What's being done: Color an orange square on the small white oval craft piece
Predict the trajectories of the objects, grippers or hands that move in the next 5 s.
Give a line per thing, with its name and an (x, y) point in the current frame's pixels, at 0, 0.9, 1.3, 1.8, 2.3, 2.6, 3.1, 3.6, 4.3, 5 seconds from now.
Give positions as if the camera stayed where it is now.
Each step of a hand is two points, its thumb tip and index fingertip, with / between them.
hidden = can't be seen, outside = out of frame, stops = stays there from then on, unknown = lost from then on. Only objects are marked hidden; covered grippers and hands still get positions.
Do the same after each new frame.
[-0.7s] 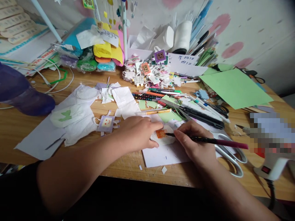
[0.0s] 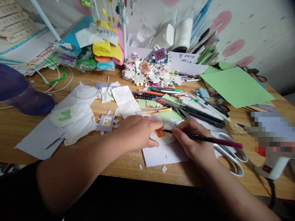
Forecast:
black brush pen with magenta end: (203, 138) (209, 138) (208, 138) (206, 137) (211, 136) (212, 136) (210, 137) (212, 135) (210, 136) (208, 135)

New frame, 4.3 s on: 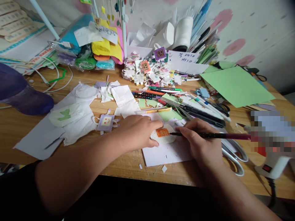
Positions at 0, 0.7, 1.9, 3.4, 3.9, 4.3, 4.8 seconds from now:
black brush pen with magenta end: (210, 135) (208, 134) (221, 140) (200, 141) (201, 143) (202, 144) (213, 142)
right hand: (178, 127)/(183, 133) (177, 125)/(182, 131) (185, 126)/(192, 130) (168, 133)/(175, 138) (169, 136)/(176, 140) (170, 137)/(177, 142) (179, 132)/(185, 139)

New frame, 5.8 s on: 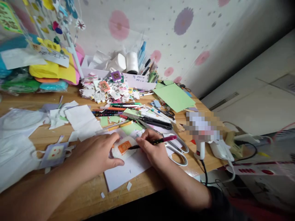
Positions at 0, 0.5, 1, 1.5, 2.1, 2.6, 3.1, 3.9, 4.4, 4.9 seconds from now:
black brush pen with magenta end: (153, 142) (153, 147) (155, 148) (155, 147) (156, 146) (158, 143) (158, 145) (159, 143) (157, 144) (157, 142)
right hand: (138, 137)/(144, 143) (132, 145)/(139, 151) (133, 146)/(139, 151) (133, 145)/(140, 152) (135, 142)/(142, 149) (137, 139)/(143, 146) (137, 141)/(143, 148) (140, 139)/(145, 146) (139, 139)/(145, 146) (139, 137)/(145, 143)

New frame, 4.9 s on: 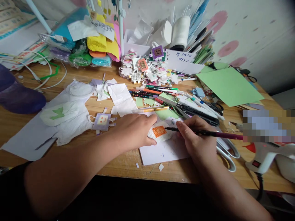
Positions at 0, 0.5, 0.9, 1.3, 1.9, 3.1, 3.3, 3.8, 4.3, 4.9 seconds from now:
black brush pen with magenta end: (204, 133) (203, 133) (203, 133) (207, 136) (208, 135) (204, 133) (203, 133) (206, 132) (195, 129) (203, 128)
left hand: (155, 143)/(152, 125) (155, 142)/(152, 125) (155, 142)/(153, 125) (154, 143)/(152, 126) (154, 142)/(151, 126) (152, 141)/(152, 125) (149, 136)/(149, 124) stops
right hand: (178, 122)/(184, 131) (175, 122)/(181, 129) (175, 122)/(181, 130) (180, 125)/(186, 135) (181, 125)/(187, 134) (179, 122)/(182, 125) (181, 122)/(184, 127) (176, 125)/(182, 129) (169, 121)/(174, 128) (175, 123)/(182, 132)

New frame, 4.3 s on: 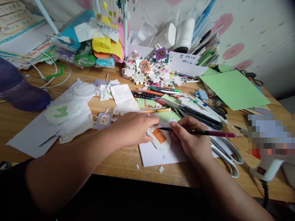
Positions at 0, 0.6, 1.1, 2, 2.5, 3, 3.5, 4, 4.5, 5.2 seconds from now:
black brush pen with magenta end: (197, 132) (206, 131) (205, 131) (206, 133) (203, 132) (206, 136) (206, 132) (207, 133) (206, 133) (229, 131)
left hand: (150, 137)/(155, 127) (149, 137)/(156, 126) (150, 137)/(156, 126) (149, 137)/(156, 126) (150, 136)/(155, 126) (150, 137)/(156, 126) (150, 137)/(155, 127) (150, 137)/(156, 126) (150, 137)/(156, 125) (154, 143)/(154, 126)
right hand: (170, 123)/(175, 131) (177, 125)/(183, 134) (177, 124)/(182, 131) (177, 124)/(182, 132) (174, 124)/(180, 132) (177, 129)/(183, 139) (178, 125)/(183, 133) (179, 125)/(183, 133) (178, 125)/(183, 134) (209, 116)/(208, 120)

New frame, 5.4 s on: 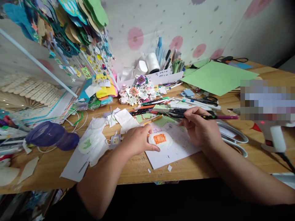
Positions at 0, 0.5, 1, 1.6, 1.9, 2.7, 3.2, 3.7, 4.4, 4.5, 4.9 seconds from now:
black brush pen with magenta end: (205, 117) (180, 130) (181, 129) (202, 117) (185, 125) (180, 133) (159, 115) hidden hidden hidden hidden
black brush pen with orange end: hidden hidden hidden hidden hidden (140, 113) (141, 113) (156, 128) (196, 137) (192, 140) (217, 127)
left hand: (160, 151)/(151, 133) (154, 148)/(153, 135) (155, 149)/(152, 135) (152, 144)/(151, 134) (151, 131)/(158, 126) (157, 142)/(156, 140) (134, 118)/(133, 118) (155, 132)/(151, 128) (166, 141)/(161, 146) (164, 146)/(156, 151) (143, 131)/(145, 138)
right hand: (185, 113)/(188, 115) (165, 131)/(172, 133) (166, 131)/(173, 133) (186, 112)/(193, 117) (180, 123)/(177, 121) (170, 136)/(171, 134) (176, 117)/(176, 120) (164, 130)/(158, 121) (174, 136)/(171, 143) (170, 141)/(163, 144) (194, 127)/(187, 129)

